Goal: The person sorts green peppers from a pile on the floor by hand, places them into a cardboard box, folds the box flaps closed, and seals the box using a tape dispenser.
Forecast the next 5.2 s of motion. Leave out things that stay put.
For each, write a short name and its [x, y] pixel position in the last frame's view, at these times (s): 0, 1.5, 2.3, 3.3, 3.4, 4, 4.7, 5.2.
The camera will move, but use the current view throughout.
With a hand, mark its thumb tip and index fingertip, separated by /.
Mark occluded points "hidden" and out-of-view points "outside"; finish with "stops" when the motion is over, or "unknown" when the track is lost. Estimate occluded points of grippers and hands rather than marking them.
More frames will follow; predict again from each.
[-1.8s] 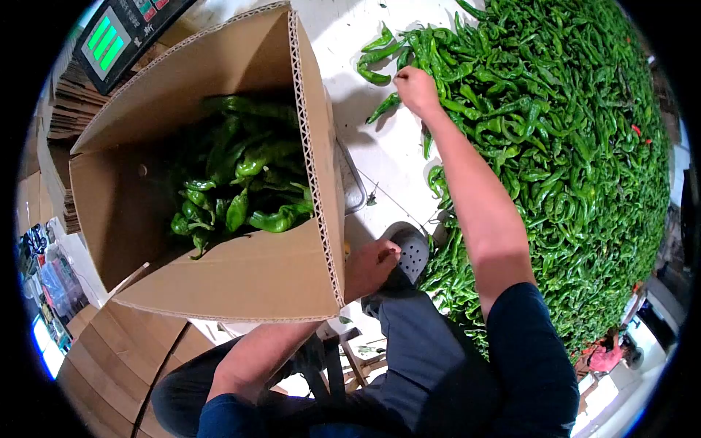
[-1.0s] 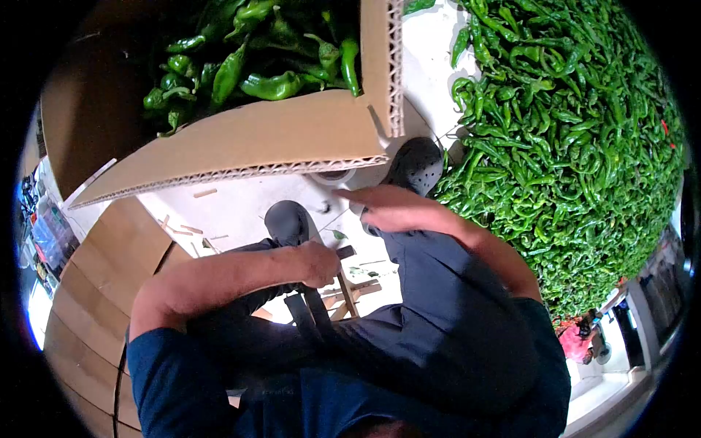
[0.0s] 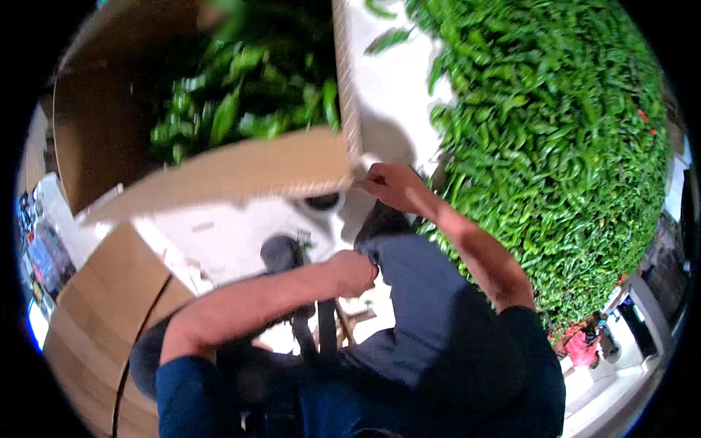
bunch of green peppers: hidden hidden hidden hidden hidden hidden [485, 89] [503, 117]
left hand: [365, 284]/[360, 280] [425, 79]/[397, 64] [421, 25]/[411, 15] [447, 116]/[448, 115] [444, 136]/[437, 121] [432, 36]/[431, 14] [487, 116]/[478, 74] [510, 131]/[484, 91]
right hand: [365, 185]/[371, 178] outside [428, 3]/outside [457, 145]/[456, 120] [461, 167]/[460, 146] [454, 41]/[451, 22] [496, 111]/[502, 83] [481, 161]/[507, 136]

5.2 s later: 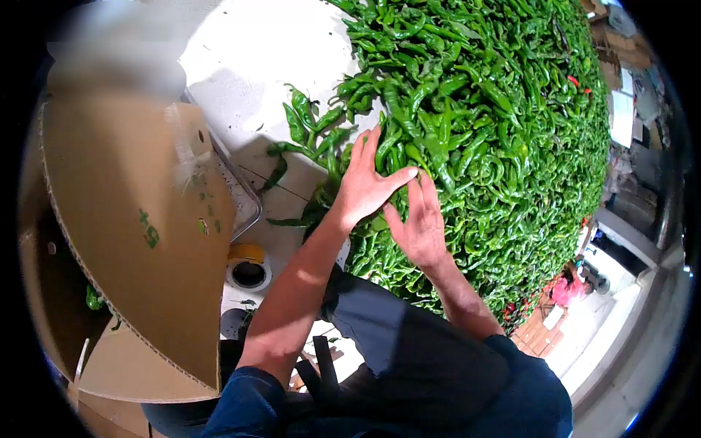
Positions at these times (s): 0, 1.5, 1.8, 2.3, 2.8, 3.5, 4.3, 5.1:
bunch of green peppers: [403, 151] [470, 246] [572, 368] hidden hidden hidden hidden hidden
left hand: [413, 168]/[378, 125] [458, 288]/[465, 231] [505, 405]/[576, 410] unknown
right hand: [388, 207]/[411, 171] [429, 288]/[494, 228] [475, 383]/[574, 320] unknown

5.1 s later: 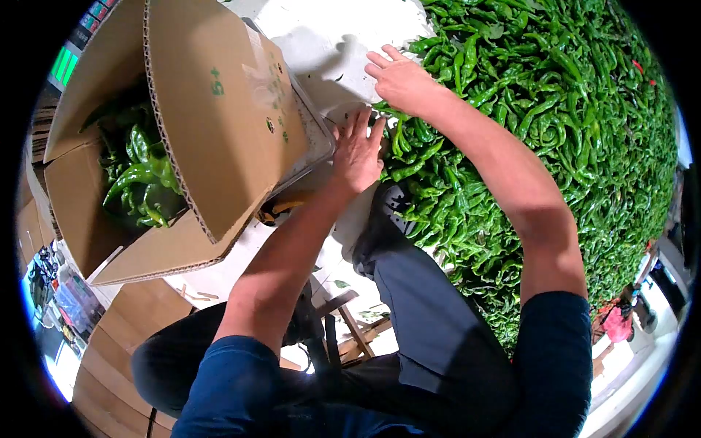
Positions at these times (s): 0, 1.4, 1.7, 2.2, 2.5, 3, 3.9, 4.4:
bunch of green peppers: hidden [399, 154] [397, 141] [407, 128] [406, 123] [409, 124] hidden hidden
left hand: [372, 154]/[382, 118] [412, 185]/[376, 140] [409, 174]/[393, 132] [427, 143]/[414, 121] [425, 140]/[409, 117] [431, 139]/[416, 120] unknown
right hand: [394, 97]/[393, 93] [417, 186]/[397, 130] [408, 183]/[405, 128] [405, 171]/[418, 127] [406, 166]/[415, 120] [414, 167]/[416, 117] unknown

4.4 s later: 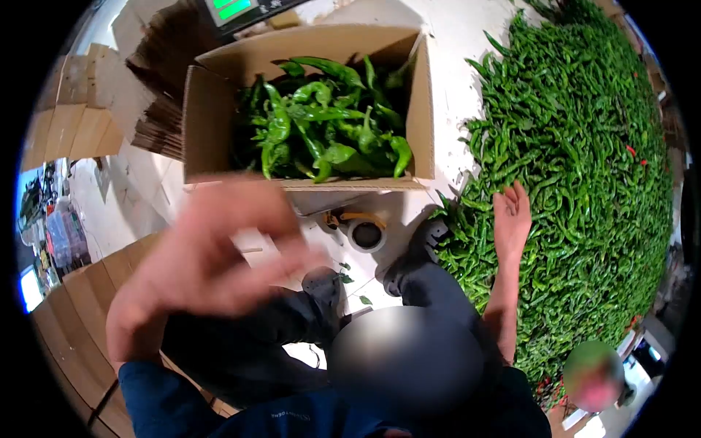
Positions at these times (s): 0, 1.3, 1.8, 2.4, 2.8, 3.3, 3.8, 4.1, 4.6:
bunch of green peppers: hidden [470, 240] [466, 245] [466, 249] [461, 252] [460, 257] [501, 265] [556, 266] hidden
left hand: [311, 252]/[300, 230] [482, 222]/[475, 195] [489, 232]/[480, 208] [486, 237]/[478, 214] [489, 236]/[473, 221] [480, 239]/[476, 235] [532, 252]/[517, 238] [596, 264]/[584, 233] unknown
right hand: [497, 197]/[516, 184] [460, 254]/[481, 266] [452, 259]/[473, 267] [471, 256]/[482, 264] [489, 253]/[478, 241] [482, 258]/[477, 250] [524, 269]/[517, 253] [584, 278]/[579, 254] unknown

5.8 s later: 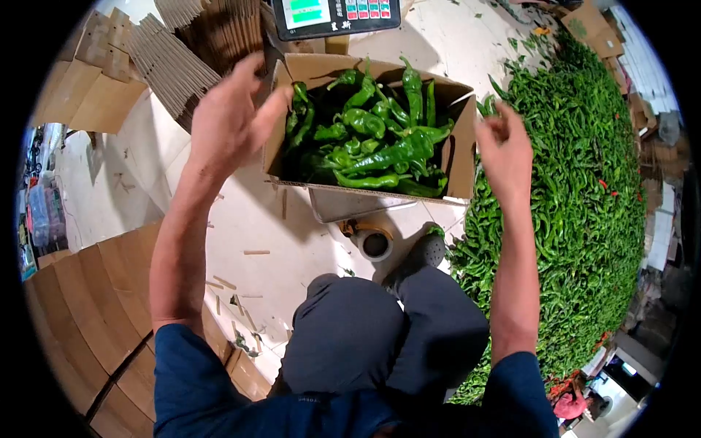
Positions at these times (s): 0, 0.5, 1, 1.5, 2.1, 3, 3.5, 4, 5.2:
open cardboard box: [370, 131] [369, 130] [354, 138] [360, 133] [357, 150] stops
small handful of green peppers: hidden hidden hidden hidden hidden hidden [472, 247] [498, 214] hidden
left hand: [289, 97]/[266, 71] [256, 144]/[257, 140] [256, 150]/[253, 143] [255, 144]/[260, 134] [229, 141]/[224, 128] [399, 311]/[420, 280] [395, 323]/[420, 285] [408, 338]/[435, 304] [410, 349]/[441, 321]
right hand: [474, 124]/[492, 107] [478, 134]/[478, 102] [462, 143]/[459, 112] [475, 137]/[471, 103] [477, 199]/[491, 166] [458, 259]/[462, 250] [471, 240]/[476, 229] [503, 202]/[489, 192] [439, 223]/[438, 211]

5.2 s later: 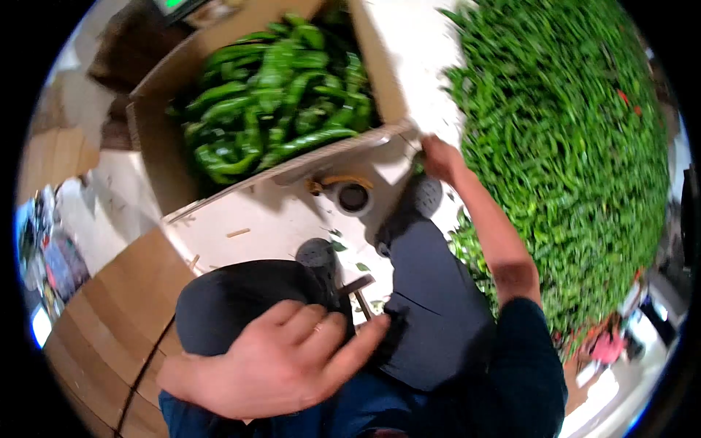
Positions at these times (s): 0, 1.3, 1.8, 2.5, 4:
a few green peppers: hidden hidden hidden [427, 248] [257, 86]
left hand: [336, 358]/[378, 320] [339, 421]/[369, 396] [316, 423]/[347, 406] [320, 389]/[343, 360] [324, 396]/[347, 376]
right hand: [427, 158]/[424, 144] [244, 135]/[240, 83] [438, 235]/[454, 210] [413, 270]/[439, 250] [226, 133]/[273, 57]

